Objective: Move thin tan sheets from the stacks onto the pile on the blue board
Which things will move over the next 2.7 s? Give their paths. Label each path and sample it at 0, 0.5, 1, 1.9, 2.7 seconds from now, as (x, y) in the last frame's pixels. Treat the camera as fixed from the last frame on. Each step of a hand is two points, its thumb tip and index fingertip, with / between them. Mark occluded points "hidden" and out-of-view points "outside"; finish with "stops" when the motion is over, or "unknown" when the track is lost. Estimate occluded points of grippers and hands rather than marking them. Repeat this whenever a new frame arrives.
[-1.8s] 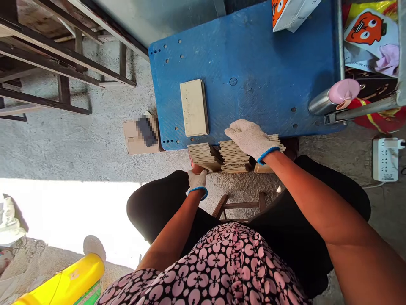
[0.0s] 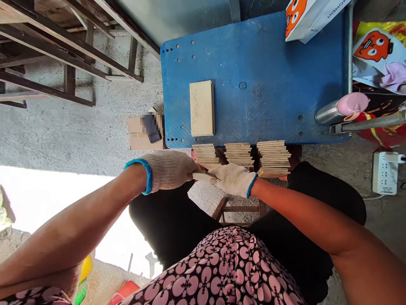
thin tan sheet: (204, 176) (212, 144) (216, 128) (198, 104) (199, 104)
left hand: (190, 174)/(191, 181) (213, 163)/(190, 138) (231, 151)/(207, 131) (210, 116)/(184, 104) (210, 132)/(194, 117)
right hand: (209, 181)/(207, 179) (218, 148)/(216, 148) (227, 128)/(231, 138) (230, 137)/(234, 142) (230, 134)/(240, 140)

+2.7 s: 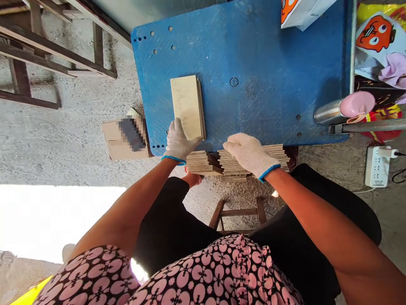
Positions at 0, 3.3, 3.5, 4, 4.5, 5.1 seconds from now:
thin tan sheet: hidden (208, 158) (216, 153) (181, 125) (183, 109) (183, 106)
right hand: (225, 144)/(237, 152) (219, 152)/(219, 156) (224, 147)/(227, 154) (224, 138)/(225, 148) (222, 144)/(223, 153) (221, 147)/(227, 157)

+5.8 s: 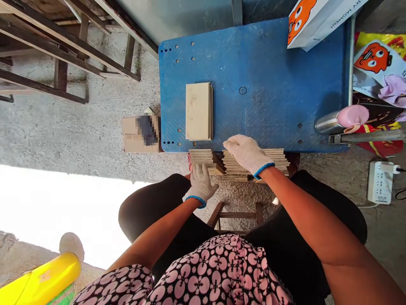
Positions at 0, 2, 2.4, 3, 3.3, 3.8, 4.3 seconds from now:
thin tan sheet: hidden (199, 182) (213, 155) (214, 140) (191, 120) (194, 110) (196, 109)
left hand: (215, 185)/(202, 164) (185, 179)/(188, 182) (204, 155)/(184, 132) (222, 155)/(202, 138) (205, 134)/(183, 123) (208, 122)/(179, 109) (209, 122)/(181, 105)

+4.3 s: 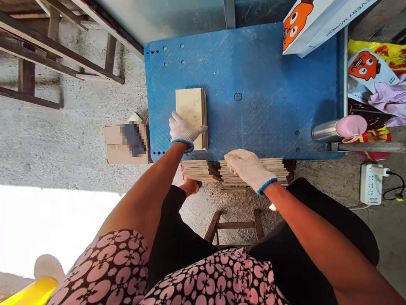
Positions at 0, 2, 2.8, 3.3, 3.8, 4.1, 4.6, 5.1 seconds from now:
thin tan sheet: hidden (208, 199) (199, 202) (207, 171) (222, 154) (203, 144) (184, 119) (186, 120)
left hand: (204, 131)/(173, 113) (199, 199)/(200, 195) (190, 191)/(193, 191) unknown
right hand: (225, 156)/(228, 166) (217, 182)/(225, 185) (212, 189)/(215, 190) (224, 155)/(228, 162) (233, 143)/(233, 151) (230, 142)/(229, 147) (224, 150)/(227, 160) (226, 152)/(230, 164)

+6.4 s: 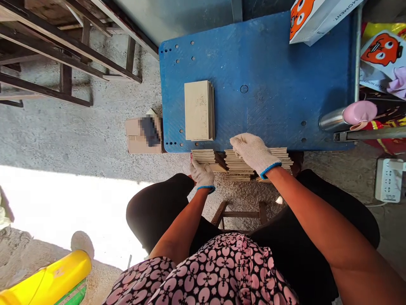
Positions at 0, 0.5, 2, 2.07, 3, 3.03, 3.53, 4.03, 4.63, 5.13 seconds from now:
thin tan sheet: hidden hidden hidden (210, 184) (210, 154) (212, 152) (211, 139) (191, 112) (195, 109) (195, 110)
right hand: (230, 140)/(233, 148) (230, 141)/(232, 150) (223, 170)/(226, 167) (221, 177)/(224, 170) (221, 149)/(220, 151) (222, 147)/(221, 150) (231, 129)/(231, 139) (228, 139)/(230, 149) (228, 142)/(232, 153) (227, 139)/(232, 149)

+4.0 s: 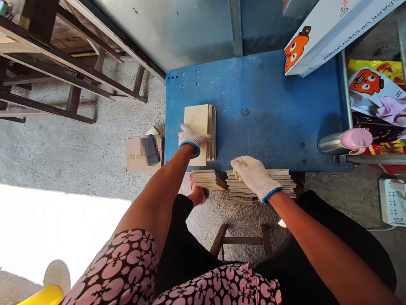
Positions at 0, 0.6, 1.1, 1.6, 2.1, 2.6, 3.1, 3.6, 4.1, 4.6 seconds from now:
thin tan sheet: hidden hidden hidden hidden hidden (213, 194) (210, 207) (214, 193) (223, 168) (202, 146)
left hand: (211, 140)/(182, 126) (212, 137)/(183, 123) (205, 173)/(187, 165) (214, 195)/(200, 182) (217, 202)/(206, 183) (211, 199)/(209, 197) (195, 209)/(197, 212) (200, 178)/(203, 156) (239, 189)/(204, 165) (215, 159)/(192, 143)
right hand: (231, 162)/(234, 172) (232, 165)/(236, 176) (231, 163)/(236, 173) (233, 166)/(237, 174) (232, 167)/(236, 174) (232, 171)/(239, 180) (219, 213)/(221, 202) (219, 194)/(221, 194) (231, 170)/(235, 176) (234, 157)/(233, 165)

